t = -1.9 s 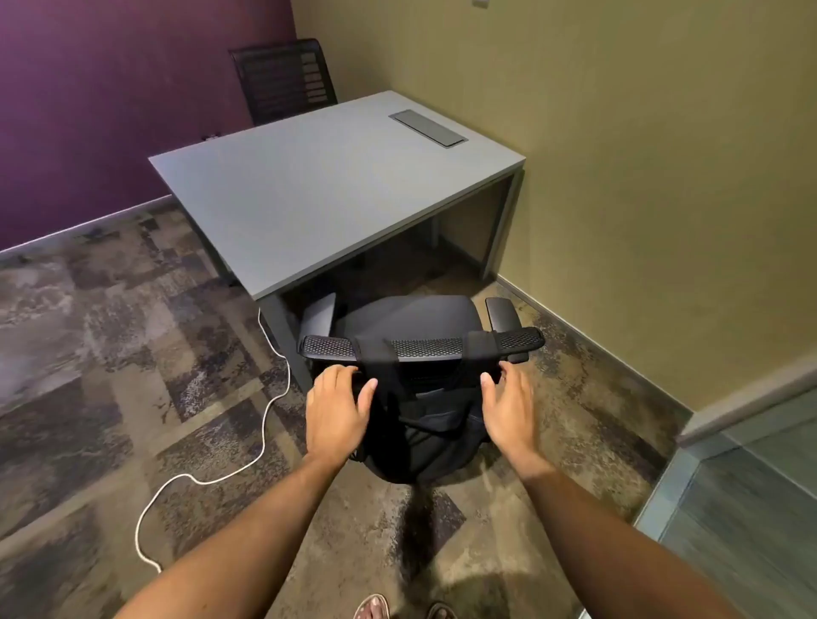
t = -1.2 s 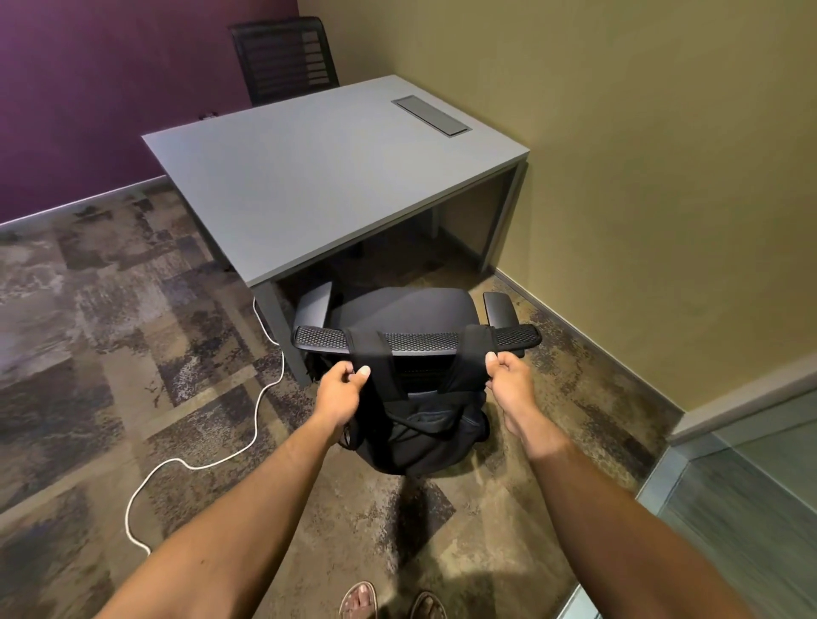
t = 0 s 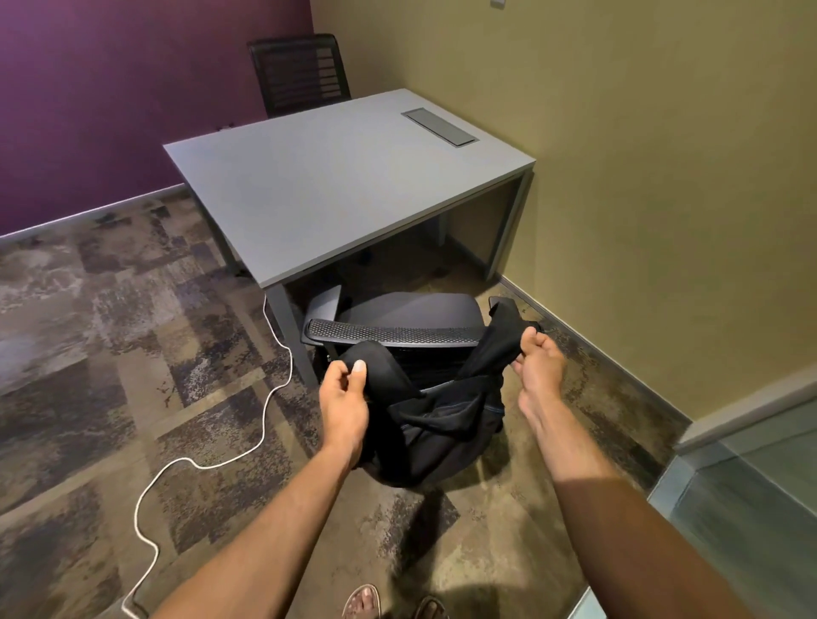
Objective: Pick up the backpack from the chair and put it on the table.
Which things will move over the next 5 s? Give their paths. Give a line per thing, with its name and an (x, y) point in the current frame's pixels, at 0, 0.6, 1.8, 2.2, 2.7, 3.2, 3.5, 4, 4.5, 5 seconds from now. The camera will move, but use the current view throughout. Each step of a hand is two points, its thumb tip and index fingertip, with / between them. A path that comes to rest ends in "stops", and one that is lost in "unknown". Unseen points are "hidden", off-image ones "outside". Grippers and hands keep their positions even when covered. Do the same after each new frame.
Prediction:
black backpack: (428, 421) (465, 425) (406, 447) (441, 429) (476, 429) (573, 397) (679, 359) (782, 294) (723, 204) (655, 145)
left hand: (359, 362)/(354, 383) (449, 325)/(436, 351) (319, 251)/(322, 271) (278, 233)/(291, 261) (395, 354)/(396, 327) (494, 280)/(510, 276) (612, 230)/(628, 239) (718, 194)/(727, 212) (675, 133)/(680, 147) (602, 97)/(612, 102)
right hand: (527, 330)/(521, 342) (590, 345)/(576, 344) (474, 395)/(468, 378) (497, 362)/(491, 345) (583, 356)/(583, 344) (733, 348)/(735, 329) outside outside (807, 178)/outside (699, 122)/(702, 117)

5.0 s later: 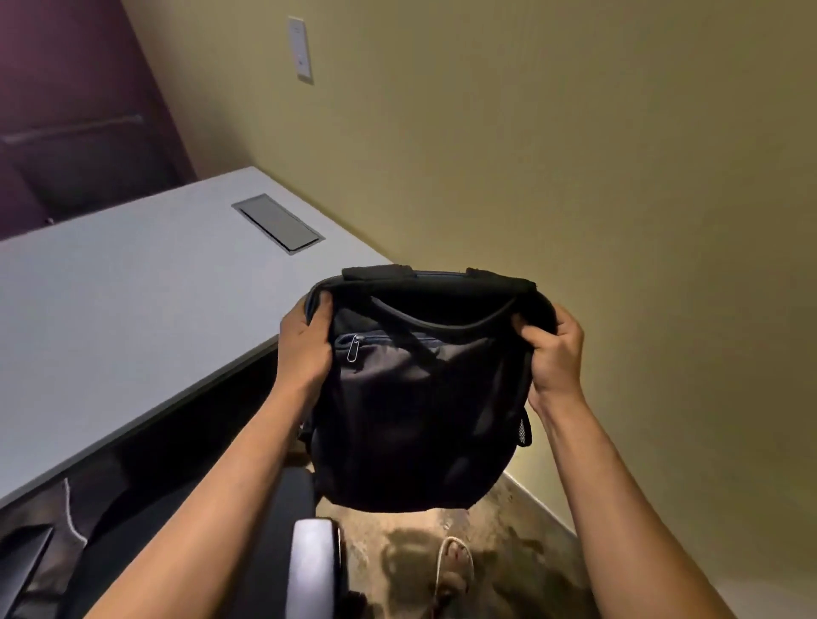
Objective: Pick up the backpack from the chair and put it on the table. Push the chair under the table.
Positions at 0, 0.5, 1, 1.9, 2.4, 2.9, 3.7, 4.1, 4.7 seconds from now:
black backpack: (421, 387) (403, 242) (339, 168) (331, 148) (339, 150) (341, 155) (313, 232) stops
left hand: (325, 287)/(349, 294) (293, 195)/(310, 198) (262, 127)/(275, 134) (300, 104)/(303, 109) (317, 101)/(320, 110) (320, 125)/(309, 125) (274, 217)/(259, 217) (263, 267)/(237, 269) (176, 510)/(115, 546)
right hand: (509, 321)/(514, 308) (444, 207)/(446, 195) (384, 144)/(388, 139) (369, 128)/(371, 131) (365, 131)/(389, 140) (366, 144)/(390, 145) (308, 209)/(316, 193) (288, 257)/(288, 238) (190, 458)/(168, 426)

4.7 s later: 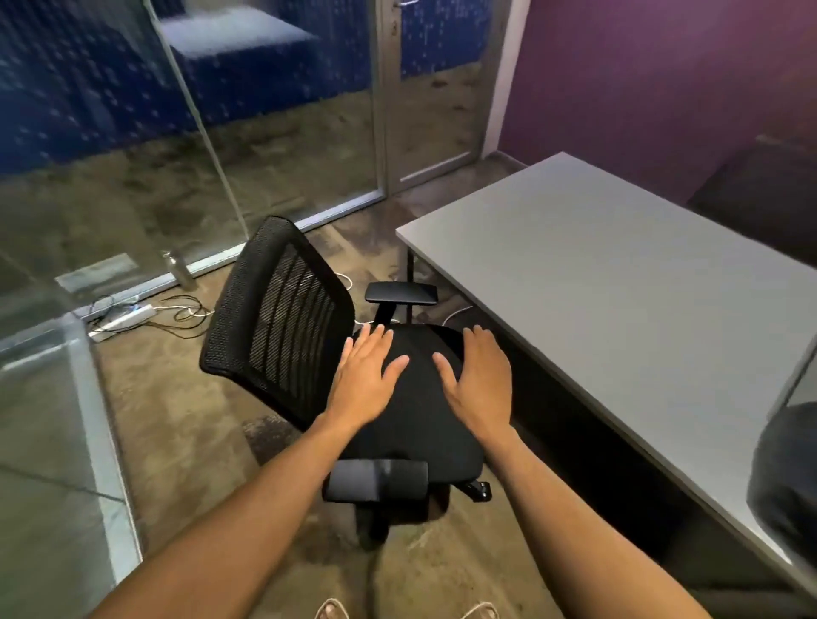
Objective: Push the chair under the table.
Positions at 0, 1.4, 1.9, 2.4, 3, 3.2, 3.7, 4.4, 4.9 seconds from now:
black mesh-back office chair with armrests: (364, 383) (373, 380) (371, 385) (372, 387) (382, 388) (391, 390) (423, 395) (472, 419) (495, 435)
left hand: (402, 355)/(386, 327) (215, 252)/(224, 234) (262, 241)/(284, 236) (259, 246)/(274, 261) (280, 245)/(270, 249) (291, 249)/(281, 254) (331, 267)/(324, 275) (396, 299)/(389, 311) (443, 317)/(436, 328)
right hand: (437, 354)/(466, 333) (224, 285)/(269, 291) (255, 283)/(293, 301) (236, 297)/(237, 324) (249, 313)/(243, 328) (263, 316)/(258, 333) (328, 341)/(318, 356) (443, 387)/(434, 404) (512, 400)/(508, 412)

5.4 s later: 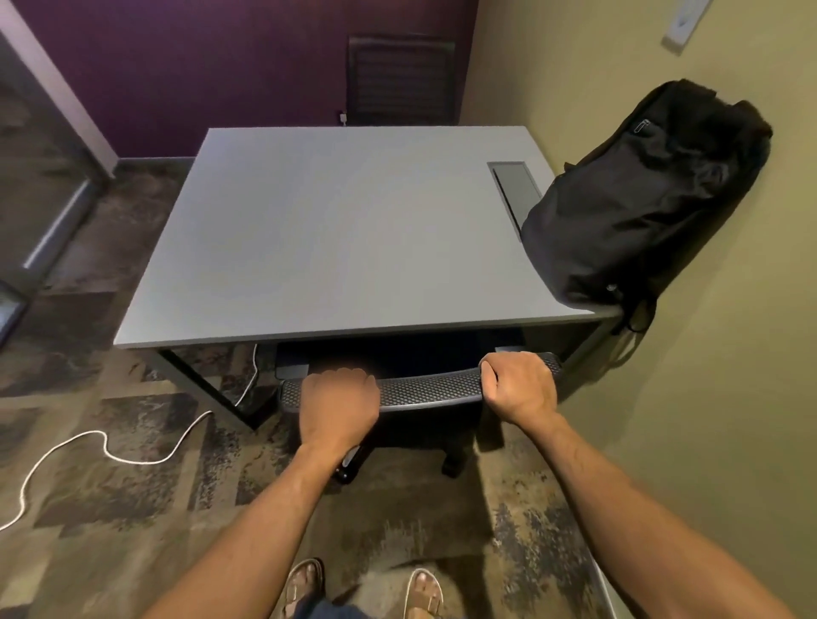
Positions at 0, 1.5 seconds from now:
black mesh-back office chair with armrests: (415, 393) (428, 369)
left hand: (368, 377)/(363, 399) (385, 333)/(375, 350)
right hand: (486, 364)/(492, 379) (484, 327)/(486, 346)

